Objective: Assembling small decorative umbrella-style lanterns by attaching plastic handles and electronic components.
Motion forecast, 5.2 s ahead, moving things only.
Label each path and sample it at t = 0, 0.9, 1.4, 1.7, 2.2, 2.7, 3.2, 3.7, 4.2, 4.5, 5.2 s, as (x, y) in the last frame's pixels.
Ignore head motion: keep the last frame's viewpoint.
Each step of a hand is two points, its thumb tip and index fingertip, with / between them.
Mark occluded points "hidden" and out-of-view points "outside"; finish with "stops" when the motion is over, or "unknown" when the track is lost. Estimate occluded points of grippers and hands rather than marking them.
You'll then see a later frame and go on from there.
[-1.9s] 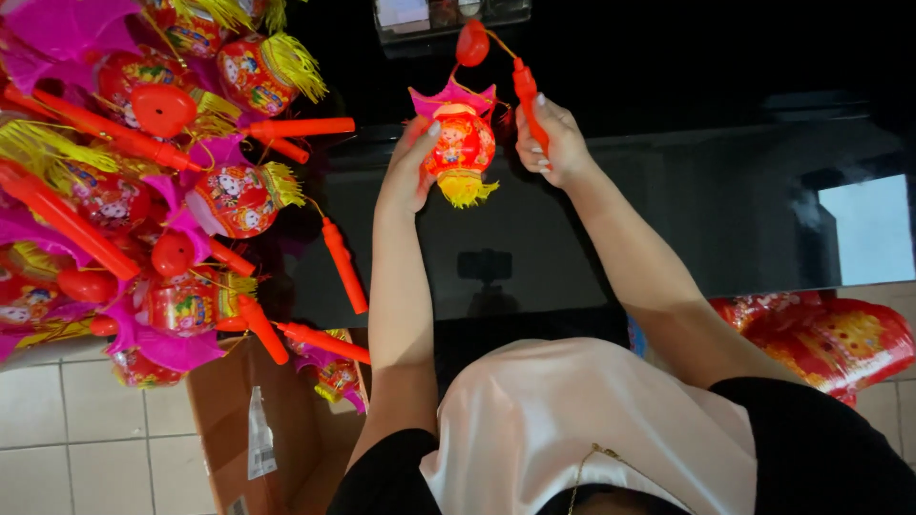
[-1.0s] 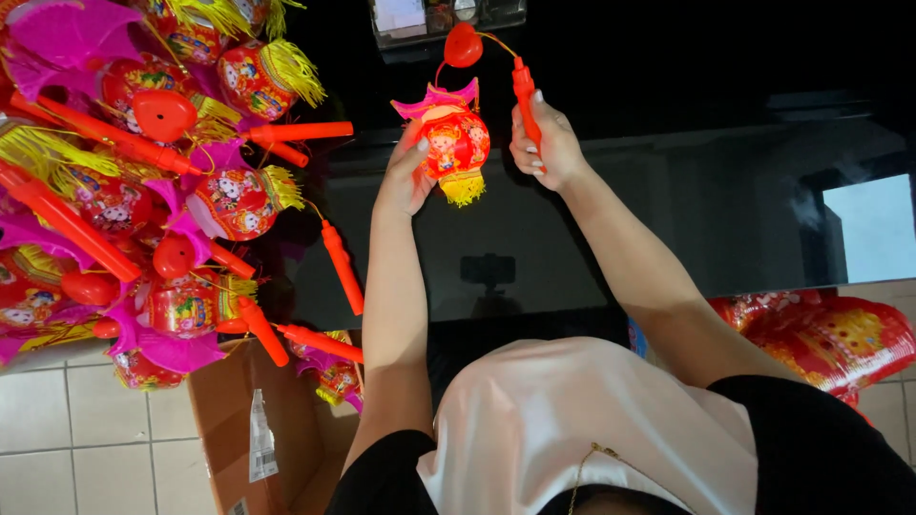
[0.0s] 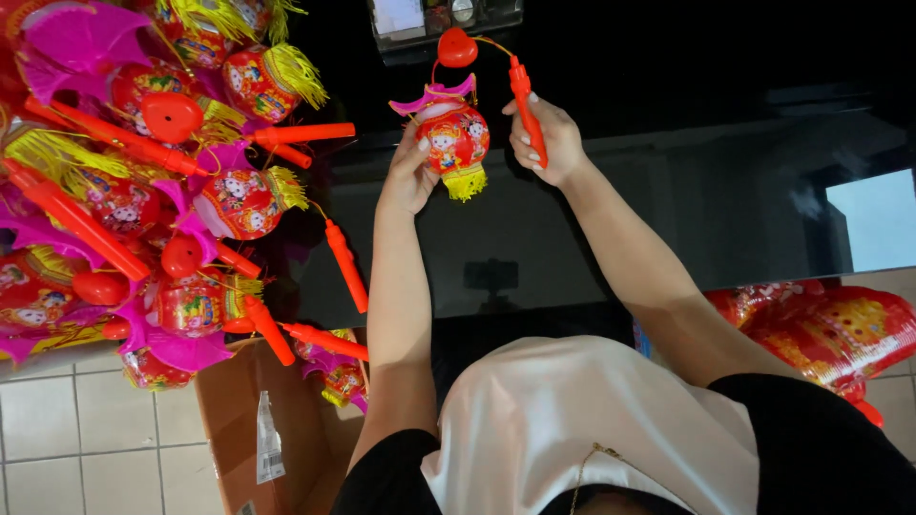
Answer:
red lantern with pink top and yellow tassel: (454, 140) (461, 136) (458, 140) (458, 139) (470, 162) (474, 164) (468, 155) (468, 193) (465, 207) (459, 186) (417, 182)
red plastic lantern handle: (528, 113) (530, 109) (529, 122) (523, 123) (523, 145) (519, 146) (526, 127) (531, 179) (557, 203) (543, 173) (522, 156)
left hand: (428, 142)/(431, 112) (435, 144)/(442, 116) (432, 146)/(443, 123) (433, 144)/(444, 124) (442, 159)/(468, 143) (449, 166)/(471, 145) (483, 195)/(460, 142) (482, 232)/(459, 192) (493, 249)/(461, 189) (463, 187)/(458, 172) (433, 181)/(390, 154)
right hand: (531, 95)/(509, 117) (541, 96)/(514, 124) (532, 100)/(506, 113) (524, 106)/(499, 112) (521, 124)/(508, 134) (517, 128)/(503, 137) (514, 146)/(510, 139) (537, 192)/(524, 183) (563, 212)/(538, 194) (542, 153)/(526, 162) (522, 150)/(509, 167)

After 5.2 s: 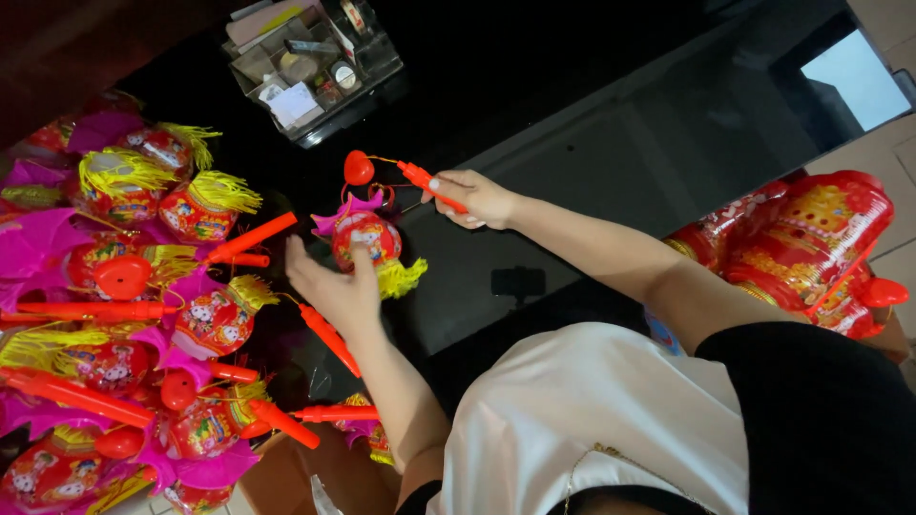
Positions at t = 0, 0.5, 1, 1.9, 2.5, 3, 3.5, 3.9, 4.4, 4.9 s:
red lantern with pink top and yellow tassel: (365, 240) (331, 259) stops
red plastic lantern handle: (434, 187) (425, 183) (415, 182) (411, 180) (408, 181) (405, 180) (406, 183) (402, 201) (392, 239) (411, 137)
blue and white battery: hidden hidden hidden hidden hidden hidden hidden (358, 194) (370, 193) (391, 197)
left hand: (359, 243)/(311, 235) (413, 167)/(417, 153) (393, 179)/(397, 164) (385, 182)/(387, 163) (380, 182)/(382, 164) (375, 182)/(379, 165) (373, 181)/(381, 167) (347, 179)/(372, 178) (354, 178)/(376, 172) (374, 171)/(396, 171)
right hand: (432, 183)/(428, 202) (423, 179)/(426, 196) (424, 190)/(412, 181) (428, 179)/(435, 185) (426, 184)/(429, 178) (424, 185)/(425, 179) (422, 190)/(424, 179) (414, 214)/(413, 212) (393, 250)/(382, 239) (410, 114)/(406, 122)

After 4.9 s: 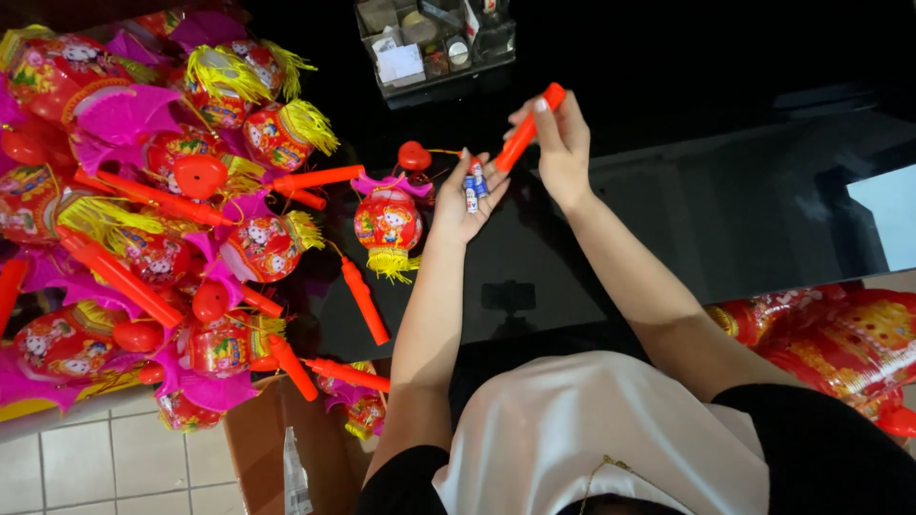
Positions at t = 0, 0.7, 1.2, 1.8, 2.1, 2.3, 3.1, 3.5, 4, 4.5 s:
red plastic lantern handle: (528, 127) (489, 177) (512, 157) (538, 167) (502, 180) (483, 184) (489, 181) (489, 172) (482, 167) (480, 164)
blue and white battery: (471, 195) (478, 181) (498, 144) (510, 138) stops
blue and white battery: (479, 179) (487, 188) (497, 157) stops
left hand: (467, 150)/(487, 156) (464, 153)/(486, 151) (440, 151)/(459, 146) (467, 159)/(472, 148) (448, 158)/(459, 151) (442, 157)/(452, 149) (449, 156)/(457, 146) (450, 155)/(456, 145) (448, 154)/(450, 145) (442, 153)/(449, 149)
right hand: (538, 104)/(528, 111) (479, 192)/(484, 166) (499, 162)/(506, 145) (530, 153)/(520, 143) (489, 191)/(493, 174) (486, 191)/(481, 190) (485, 190)/(489, 178) (496, 182)/(503, 176) (496, 177)/(498, 174) (497, 174)/(495, 169)

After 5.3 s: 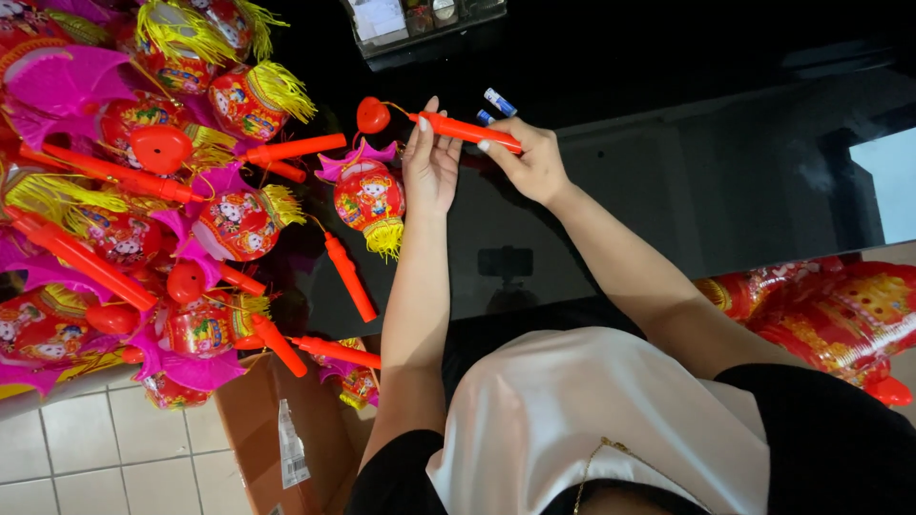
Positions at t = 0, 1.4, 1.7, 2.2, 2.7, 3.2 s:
left hand: (421, 120)/(433, 101) (431, 121)/(433, 104) (430, 121)/(434, 104) (431, 123)/(433, 107) (439, 124)/(440, 110) (447, 124)/(442, 109)

